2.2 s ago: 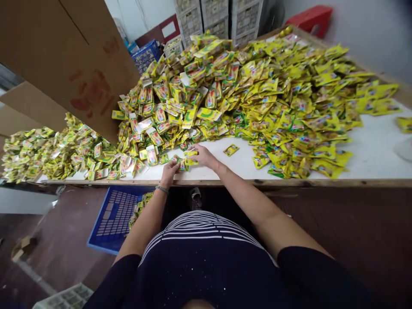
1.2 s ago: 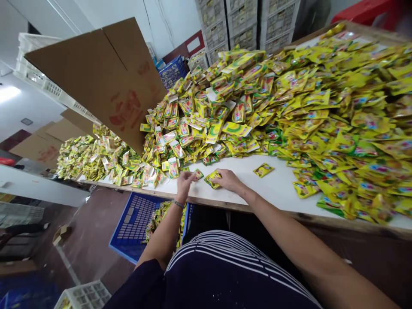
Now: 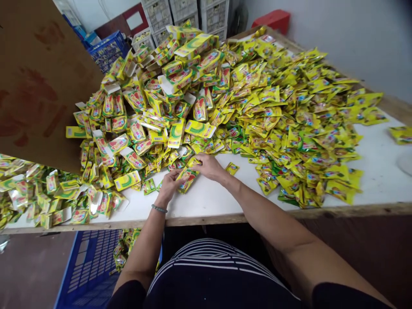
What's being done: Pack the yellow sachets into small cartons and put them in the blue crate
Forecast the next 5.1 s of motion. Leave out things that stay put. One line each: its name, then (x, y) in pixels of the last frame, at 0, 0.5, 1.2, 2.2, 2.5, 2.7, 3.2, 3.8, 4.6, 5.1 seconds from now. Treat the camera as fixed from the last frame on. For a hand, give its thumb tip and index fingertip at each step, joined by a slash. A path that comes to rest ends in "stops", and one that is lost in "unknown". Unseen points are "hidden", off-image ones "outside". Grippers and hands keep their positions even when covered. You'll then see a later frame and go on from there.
small yellow-green carton: (187, 181) (182, 185) (181, 185) (178, 187) (181, 176) (176, 183) (179, 183) (172, 184) hidden hidden
yellow sachets: (192, 164) (184, 168) hidden hidden hidden hidden hidden hidden hidden hidden
small yellow-green carton: hidden hidden hidden hidden hidden hidden hidden hidden (178, 165) (167, 169)
left hand: (189, 179)/(186, 173) (185, 178)/(183, 173) (180, 176)/(174, 168) (175, 175)/(172, 173) (178, 175)/(173, 167) (173, 173)/(173, 171) (177, 174)/(175, 171) (171, 173)/(170, 169) (156, 182)/(156, 184) (157, 164)/(162, 170)
right hand: (190, 167)/(191, 163) (185, 166)/(185, 164) (181, 169)/(181, 172) (176, 176)/(182, 180) (181, 169)/(182, 158) (178, 176)/(177, 171) (180, 172)/(181, 171) (174, 182)/(169, 171) (190, 162)/(184, 159) (188, 165)/(184, 162)

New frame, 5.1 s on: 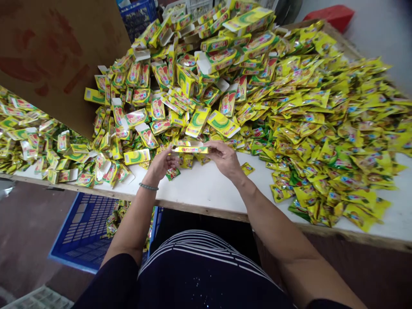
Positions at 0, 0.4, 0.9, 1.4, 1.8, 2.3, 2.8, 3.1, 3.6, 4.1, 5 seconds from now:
small yellow-green carton: (192, 149) (198, 134) (208, 137) (208, 137) (208, 137) (208, 137) (208, 137) (202, 171) (199, 174) (193, 170) (184, 165)
yellow sachets: (187, 160) (187, 160) (186, 162) (189, 165) (210, 149) (242, 134) (216, 148) (211, 150) (203, 161) hidden hidden
left hand: (173, 144)/(175, 152) (173, 151)/(166, 152) (180, 171)/(175, 168) (188, 165)/(185, 166) (198, 157)/(193, 154) (208, 176)/(213, 168) (190, 174)/(197, 163) (193, 168)/(192, 162) (194, 168)/(193, 166) (194, 165)/(192, 160) (187, 159)/(182, 151)
right hand: (206, 153)/(202, 148) (219, 147)/(210, 139) (186, 166)/(187, 164) (187, 168)/(189, 165) (204, 147)/(205, 147) (234, 132)/(233, 132) (212, 144)/(212, 142) (208, 148)/(207, 144) (200, 166)/(198, 161) (196, 159)/(195, 158) (189, 161)/(189, 157)

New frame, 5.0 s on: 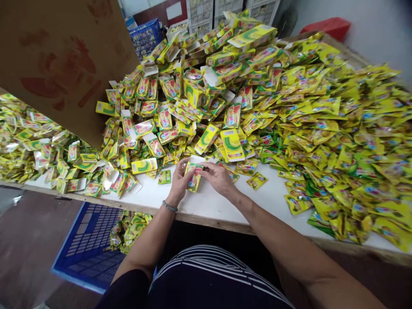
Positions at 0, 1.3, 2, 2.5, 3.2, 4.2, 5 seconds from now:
small yellow-green carton: hidden (226, 172) (213, 176) (216, 197) (216, 197) (216, 197) (210, 179)
yellow sachets: hidden hidden hidden (209, 163) (206, 168) (208, 184) (208, 162)
left hand: (194, 168)/(189, 160) (193, 172)/(190, 167) (157, 185)/(151, 176) unknown
right hand: (196, 170)/(196, 166) (196, 176)/(191, 174) (206, 177)/(208, 163) (210, 164)/(209, 155) (203, 161)/(211, 165) (207, 178)/(211, 177) (209, 159)/(211, 156)

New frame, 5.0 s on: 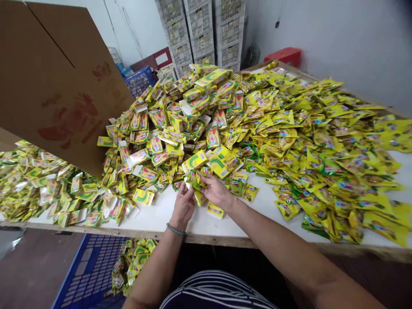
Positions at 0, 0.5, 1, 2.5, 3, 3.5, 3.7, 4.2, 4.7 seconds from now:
small yellow-green carton: (197, 194) (195, 187) (197, 195) (188, 192) (187, 191) (191, 194) (191, 196) (187, 196) (172, 208)
yellow sachets: (198, 179) (216, 161) (202, 180) hidden hidden hidden hidden hidden hidden
left hand: (192, 185)/(192, 181) (195, 187)/(190, 180) (198, 189)/(197, 186) (191, 185)/(186, 179) (191, 186)/(185, 180) (192, 186)/(186, 181) (191, 187)/(187, 183) (188, 185)/(185, 182) (174, 199)/(172, 194)
right hand: (199, 176)/(201, 173) (210, 163)/(212, 162) (202, 176)/(198, 177) (191, 184)/(191, 185) (193, 185)/(191, 181) (194, 183)/(194, 185) (194, 185)/(194, 187) (191, 189)/(187, 181) (194, 180)/(191, 179)

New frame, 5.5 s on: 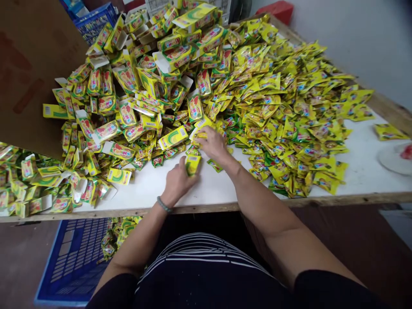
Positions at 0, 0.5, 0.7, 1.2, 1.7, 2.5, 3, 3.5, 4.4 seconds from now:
small yellow-green carton: (192, 163) (174, 169) (167, 169) (181, 176) (171, 175) (173, 176) stops
yellow sachets: hidden (183, 153) (184, 151) (184, 159) (173, 158) (178, 161) hidden hidden hidden
yellow sachet: hidden hidden hidden hidden hidden (197, 157) (186, 161) (183, 166) hidden
left hand: (196, 174)/(186, 160) (172, 173)/(164, 161) (168, 166)/(160, 157) (186, 172)/(183, 161) (173, 164)/(171, 163) (176, 166)/(171, 163) (181, 172)/(179, 167) (183, 173)/(181, 165) (179, 171)/(179, 163)
right hand: (198, 139)/(198, 134) (181, 157)/(184, 156) (180, 153)/(183, 152) (183, 163)/(185, 162) (192, 158)/(189, 155) (200, 161)/(194, 153) (187, 160)/(183, 156) (187, 164)/(181, 163) (180, 164)/(172, 151)

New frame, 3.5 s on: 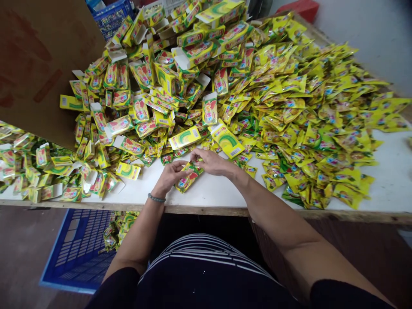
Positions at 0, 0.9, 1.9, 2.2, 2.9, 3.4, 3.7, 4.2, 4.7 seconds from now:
small yellow-green carton: (187, 179) (185, 177) (182, 168) (177, 169) (181, 169) (174, 169) (112, 220) hidden hidden
small yellow-green carton: (227, 141) (227, 141) (227, 141) (227, 141) (227, 141) (227, 141) (222, 134) (190, 179) (188, 183)
yellow-green sachet: hidden hidden hidden hidden hidden (231, 166) (231, 166) (231, 166) (218, 169)
left hand: (193, 173)/(191, 164) (190, 170)/(189, 162) (181, 160)/(174, 154) (177, 158)/(172, 157) (179, 160)/(175, 158) (172, 158)/(168, 158) (126, 198)/(119, 194) (193, 183)/(184, 161) (196, 178)/(189, 173)
right hand: (198, 164)/(192, 162) (191, 163)/(184, 149) (183, 159)/(183, 153) (182, 160)/(179, 157) (186, 158)/(184, 157) (179, 164)/(176, 153) (215, 141)/(226, 124) (190, 164)/(181, 165) (219, 169)/(220, 165)

